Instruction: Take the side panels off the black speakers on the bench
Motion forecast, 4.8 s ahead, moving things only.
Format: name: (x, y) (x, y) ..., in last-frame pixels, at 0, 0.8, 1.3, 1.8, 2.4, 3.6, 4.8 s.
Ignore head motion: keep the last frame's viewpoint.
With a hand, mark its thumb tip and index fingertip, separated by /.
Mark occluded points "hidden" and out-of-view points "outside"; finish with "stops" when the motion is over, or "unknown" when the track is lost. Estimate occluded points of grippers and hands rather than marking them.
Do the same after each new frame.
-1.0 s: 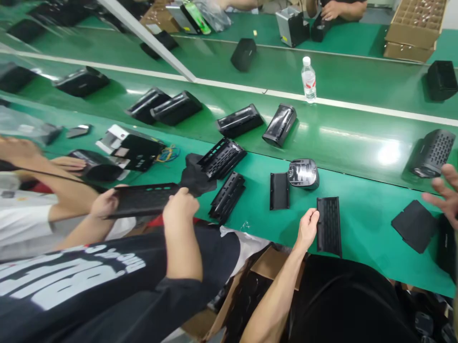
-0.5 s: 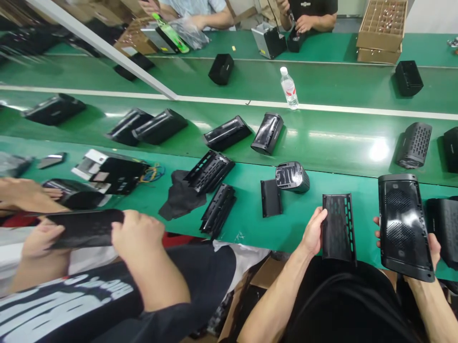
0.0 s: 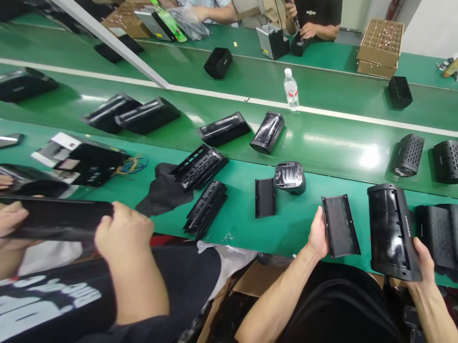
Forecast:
black speaker: (392, 232) (361, 225) (361, 222) (362, 199) (381, 218) (363, 225) hidden
left hand: (321, 205)/(343, 210) (335, 201)/(364, 205) unknown
right hand: (412, 238)/(382, 227) (358, 227)/(378, 196) (356, 223)/(375, 193) (363, 230)/(406, 212) (411, 248)/(429, 209) (386, 236)/(385, 220) unknown

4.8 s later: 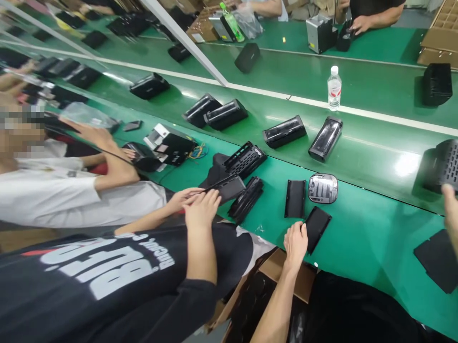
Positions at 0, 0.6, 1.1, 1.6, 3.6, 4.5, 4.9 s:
black speaker: (323, 189) (362, 197) hidden hidden (451, 302) (455, 278) (432, 310)
black curved side panel: (316, 229) (325, 237) (356, 245) (367, 251) (426, 294) (407, 260) hidden
left hand: (303, 225)/(305, 224) (315, 229)/(318, 231) (344, 225)/(355, 231) (348, 226)/(378, 240) (391, 240)/(393, 195) (390, 244)/(404, 239) (390, 287)/(386, 226)

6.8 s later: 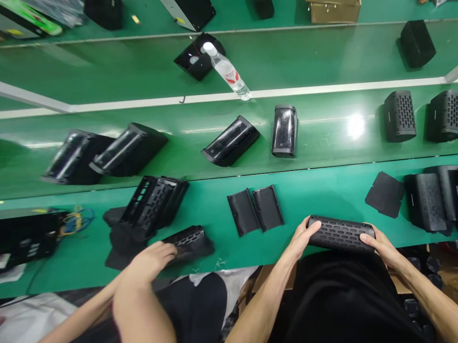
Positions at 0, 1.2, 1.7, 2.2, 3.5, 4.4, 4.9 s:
black speaker: (341, 234) (389, 124) stops
black speaker: (284, 131) (284, 131) (284, 131) (284, 131) (284, 131) (284, 131) (331, 126)
black curved side panel: (268, 208) (276, 210) (291, 209) (291, 210) (296, 218) (284, 214) (275, 221)
left hand: (318, 222)/(316, 215) (261, 231)/(275, 233) (291, 218)/(287, 208) (290, 218)/(287, 208) (283, 203)/(283, 206) (261, 204)/(291, 202) (252, 211)/(280, 202)
right hand: (362, 234)/(359, 226) (283, 212)/(287, 209) (302, 217)/(303, 212) (303, 217)/(303, 213) (309, 222)/(311, 220) (302, 165)/(315, 161) (324, 130)/(326, 130)

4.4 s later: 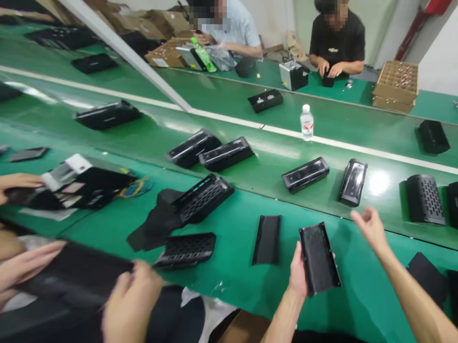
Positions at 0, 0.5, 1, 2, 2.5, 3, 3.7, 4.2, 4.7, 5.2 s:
black speaker: (353, 182) (365, 191) outside outside outside outside outside outside outside (389, 317)
black curved side panel: (319, 258) (317, 264) (348, 272) (359, 302) hidden hidden hidden hidden hidden hidden
left hand: (300, 238)/(328, 247) (296, 243)/(326, 245) (318, 247)/(357, 259) (344, 270)/(393, 280) (354, 253)/(391, 256) (356, 255)/(365, 227) (369, 270)/(385, 252) outside/(362, 253) (365, 326)/(353, 261) (356, 283)/(346, 255)
right hand: (349, 213)/(358, 211) (379, 189)/(379, 189) outside/(414, 244) (383, 303)/(403, 244) (385, 289)/(404, 238) (403, 319)/(439, 290) (403, 338)/(417, 286) (411, 320)/(397, 278) outside/(432, 290) (412, 304)/(399, 290)

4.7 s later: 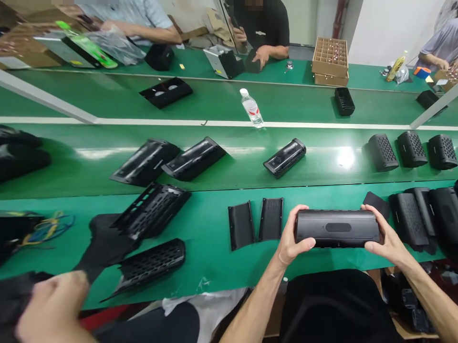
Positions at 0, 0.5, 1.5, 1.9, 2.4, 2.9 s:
black speaker: (338, 229) (335, 236) (350, 153) (359, 153) stops
black speaker: (285, 158) (285, 158) (285, 158) (285, 158) (285, 158) (303, 160)
black curved side panel: (270, 219) (270, 219) (270, 219) (276, 224) (290, 214) (285, 218)
left hand: (313, 243)/(306, 210) (315, 226)/(311, 214) (256, 220)/(259, 219) (267, 216)/(269, 219) (273, 203)/(297, 208) (282, 219)/(280, 210)
right hand: (368, 245)/(365, 209) (357, 225)/(353, 223) (358, 158)/(352, 165) (283, 216)/(286, 218) (300, 193)/(302, 197) (298, 160)/(300, 164)

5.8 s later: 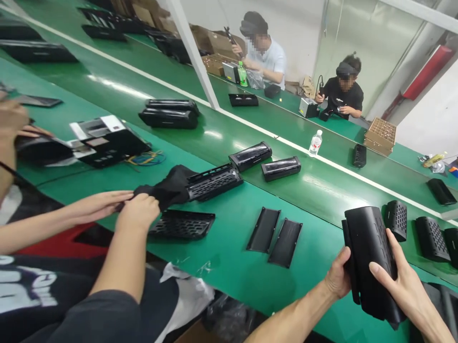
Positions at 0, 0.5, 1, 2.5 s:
black speaker: (373, 262) (369, 257) (364, 237) (377, 254)
left hand: (348, 247)/(371, 243) (352, 244)/(369, 241) (350, 231)/(355, 227) (349, 242)/(361, 240)
right hand: (370, 260)/(386, 230) (368, 252)/(383, 226) (361, 270)/(391, 254) (376, 283)/(389, 243)

